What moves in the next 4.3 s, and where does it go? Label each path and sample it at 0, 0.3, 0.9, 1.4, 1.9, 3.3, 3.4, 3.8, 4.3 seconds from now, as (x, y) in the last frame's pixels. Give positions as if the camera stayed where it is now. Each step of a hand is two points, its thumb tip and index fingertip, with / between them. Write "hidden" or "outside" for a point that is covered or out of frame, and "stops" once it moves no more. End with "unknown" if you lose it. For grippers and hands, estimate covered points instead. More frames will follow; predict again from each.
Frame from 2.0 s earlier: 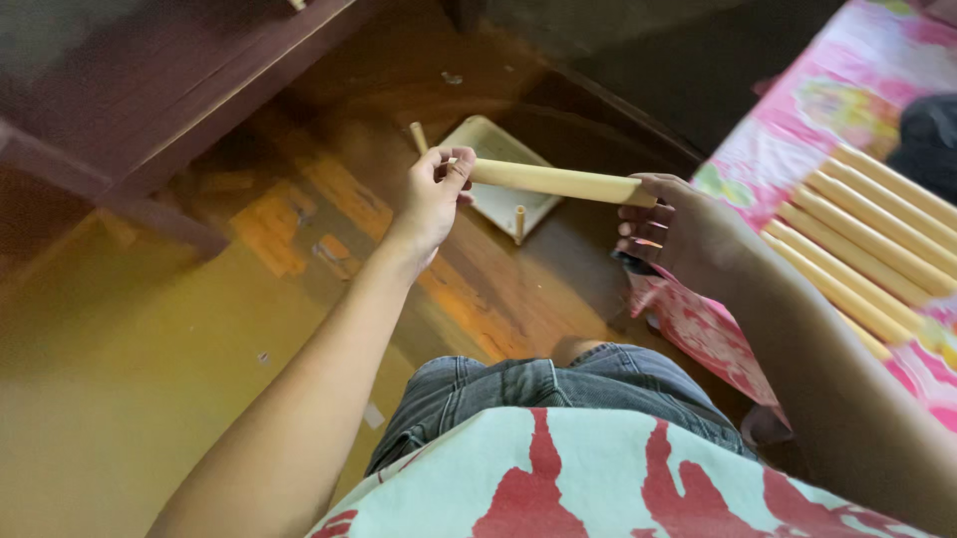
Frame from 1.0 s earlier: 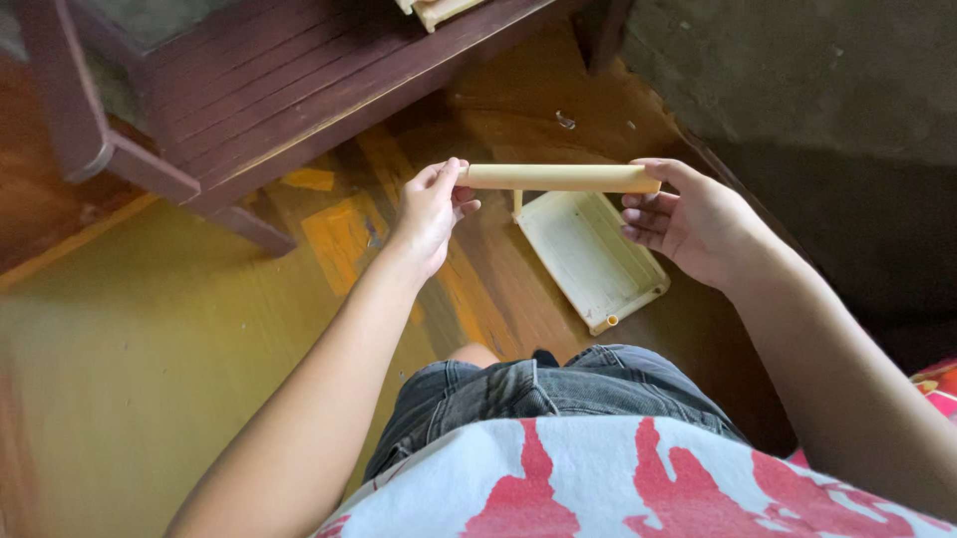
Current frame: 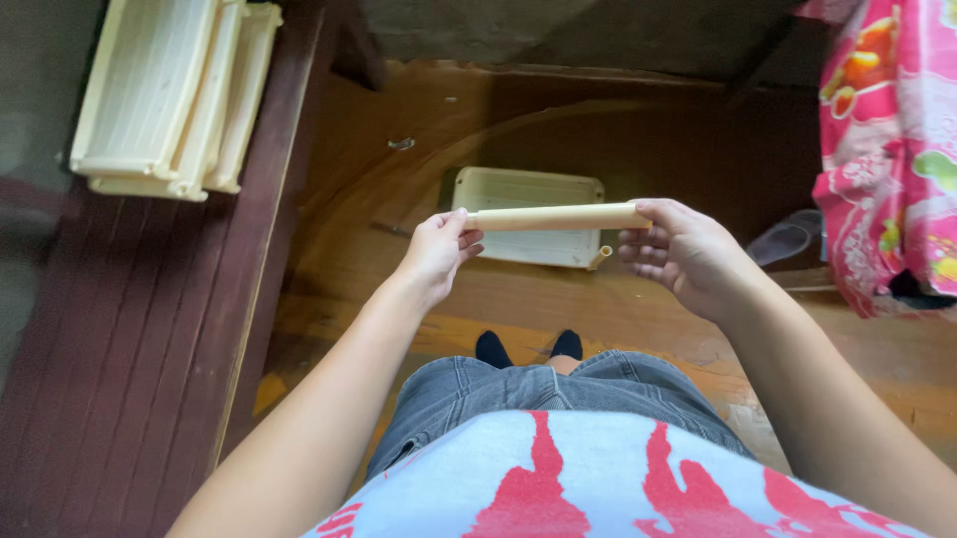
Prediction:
cream plastic tube: (556, 218) (600, 224) (603, 182) (605, 163) (635, 148) (641, 138) (640, 136) (634, 145) (633, 142)
left hand: (461, 211)/(471, 216) (522, 241)/(529, 238) (529, 207)/(534, 213) (560, 177)/(557, 171) (623, 158)/(632, 153) (627, 221)/(645, 218) (627, 230)/(642, 221) (627, 236)/(637, 232) (627, 216)/(634, 212)
right hand: (646, 206)/(632, 212) (685, 205)/(675, 205) (652, 162)/(646, 156) (624, 135)/(628, 137) (623, 146)/(632, 143) (639, 136)/(648, 131) (638, 135)/(647, 130) (632, 138)/(642, 134) (629, 138)/(639, 133)

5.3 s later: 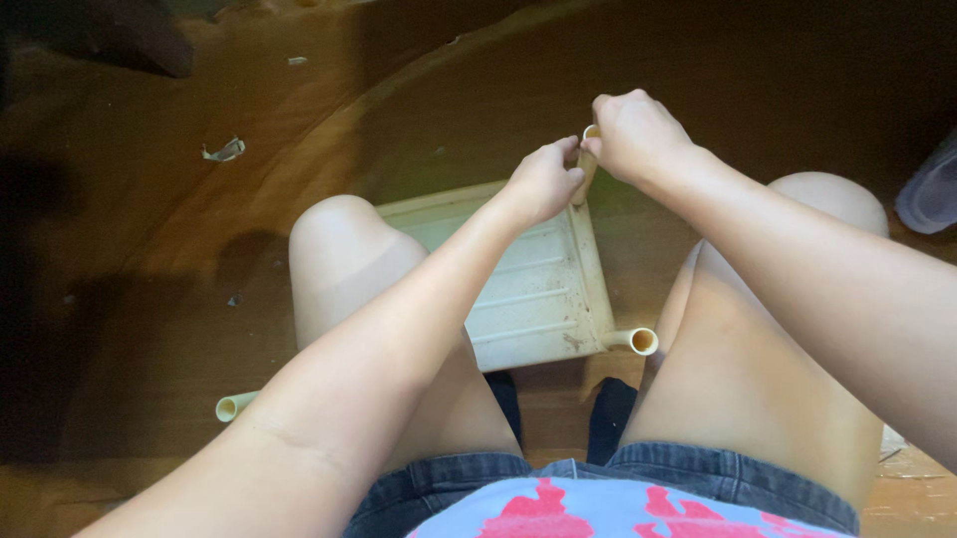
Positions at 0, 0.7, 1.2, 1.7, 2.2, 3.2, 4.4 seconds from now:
left hand: (579, 171)/(575, 136) (578, 182)/(582, 140) (577, 187)/(584, 139) (560, 177)/(580, 123) (550, 157)/(564, 144) unknown
right hand: (582, 144)/(604, 130) (586, 146)/(595, 132) (586, 147)/(599, 132) (596, 158)/(603, 124) (601, 159)/(617, 139) unknown

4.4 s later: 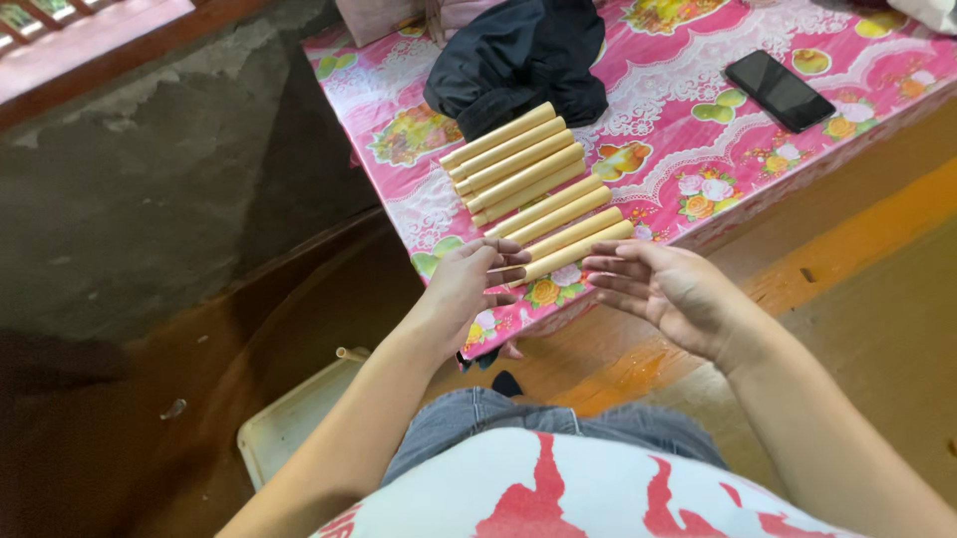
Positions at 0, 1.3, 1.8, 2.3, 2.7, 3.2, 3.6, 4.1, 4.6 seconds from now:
cream plastic tube: (568, 253) (546, 261) (551, 263) (536, 217) (509, 240) (433, 341) (357, 458) outside outside
left hand: (496, 255)/(517, 252) (491, 284)/(493, 288) (487, 286)/(494, 296) (464, 263)/(476, 262) (445, 308)/(454, 304) (375, 419)/(387, 414) outside outside outside
right hand: (625, 248)/(598, 253) (603, 232)/(599, 239) (609, 228)/(603, 237) (590, 157)/(588, 168) (559, 166)/(572, 159) (465, 272)/(482, 274) (360, 410)/(374, 395) outside/(247, 527) outside/(108, 534)

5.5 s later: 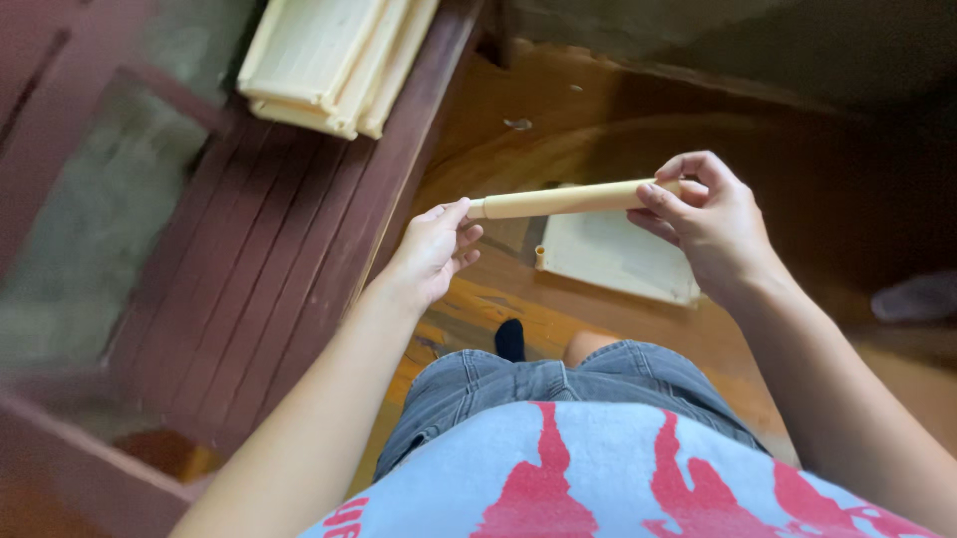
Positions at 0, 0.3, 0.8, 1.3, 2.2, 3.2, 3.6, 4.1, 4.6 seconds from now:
cream plastic tube: (733, 224) (733, 224) (733, 224) (733, 224) (768, 168) (754, 143) stops
cream plastic tube: (574, 199) (562, 205) (590, 209) (637, 177) (632, 164) (626, 167) (622, 171) (614, 181) (612, 181)
cream plastic rack tray with legs: (619, 247) (619, 247) (619, 247) (619, 247) (678, 206) (683, 176) (693, 168) stops
left hand: (463, 201)/(471, 208) (461, 188)/(469, 198) (519, 230)/(514, 232) (584, 220)/(585, 214) (593, 218)/(581, 226) (598, 243)/(598, 236) (617, 243)/(600, 245) (605, 197)/(604, 197) (602, 191)/(601, 179)
right hand: (647, 184)/(655, 179) (628, 204)/(641, 191) (657, 173)/(652, 180) (655, 131)/(660, 135) (633, 141)/(642, 142) (629, 156)/(637, 152) (624, 161)/(632, 157) (613, 181)/(617, 171) (611, 171)/(611, 157)

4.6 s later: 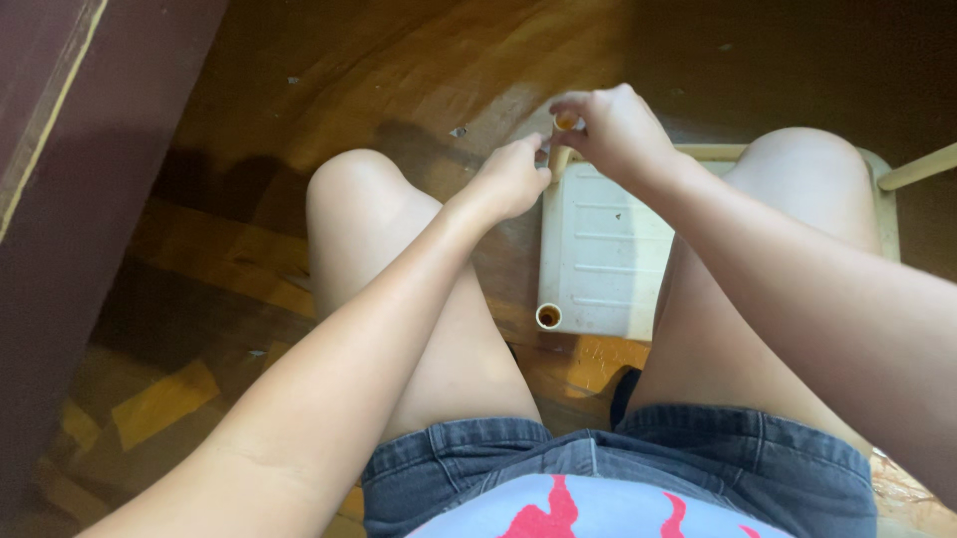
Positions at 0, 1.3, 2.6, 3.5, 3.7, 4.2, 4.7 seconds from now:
cream plastic tube: (923, 166) (923, 166) (923, 166) (923, 166) (872, 201) (931, 188) (935, 182)
cream plastic tube: (561, 151) (556, 155) (557, 165) (546, 162) (552, 146) (580, 89) (555, 83)
cream plastic rack tray with legs: (712, 245) (712, 245) (712, 245) (712, 245) (692, 258) (711, 235) (691, 233)
left hand: (540, 173)/(544, 143) (537, 163)/(542, 116) (547, 158)/(547, 111) (552, 299)/(542, 323) (549, 289)/(542, 305) (535, 210)/(536, 197) (504, 188)/(485, 171)
right hand: (552, 139)/(552, 109) (573, 123)/(555, 117) (550, 131)/(570, 123) (547, 248)/(554, 263) (553, 247)/(557, 249) (622, 178)/(612, 185) (695, 177)/(680, 190)

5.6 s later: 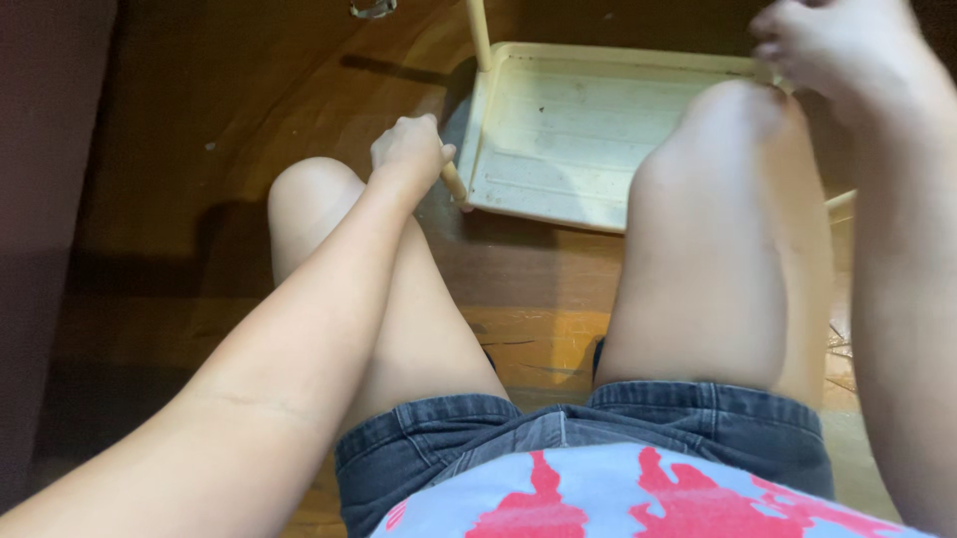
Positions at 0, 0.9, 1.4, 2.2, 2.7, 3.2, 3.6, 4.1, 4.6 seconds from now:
cream plastic tube: hidden (698, 2) (666, 13) hidden hidden hidden hidden hidden hidden
cream plastic tube: (478, 27) outside outside (356, 39) (356, 39) (356, 39) (356, 39) (356, 39) hidden
cream plastic rack tray with legs: (621, 139) (547, 84) (514, 64) hidden hidden hidden hidden hidden hidden
left hand: (450, 151)/(431, 147) (377, 117)/(359, 103) (356, 117)/(345, 106) (428, 74)/(411, 34) (389, 83)/(446, 80) unknown
right hand: (774, 21)/(761, 24) (756, 113)/(776, 120) (691, 106)/(702, 122) (579, 59)/(586, 49) (651, 37)/(601, 27) unknown

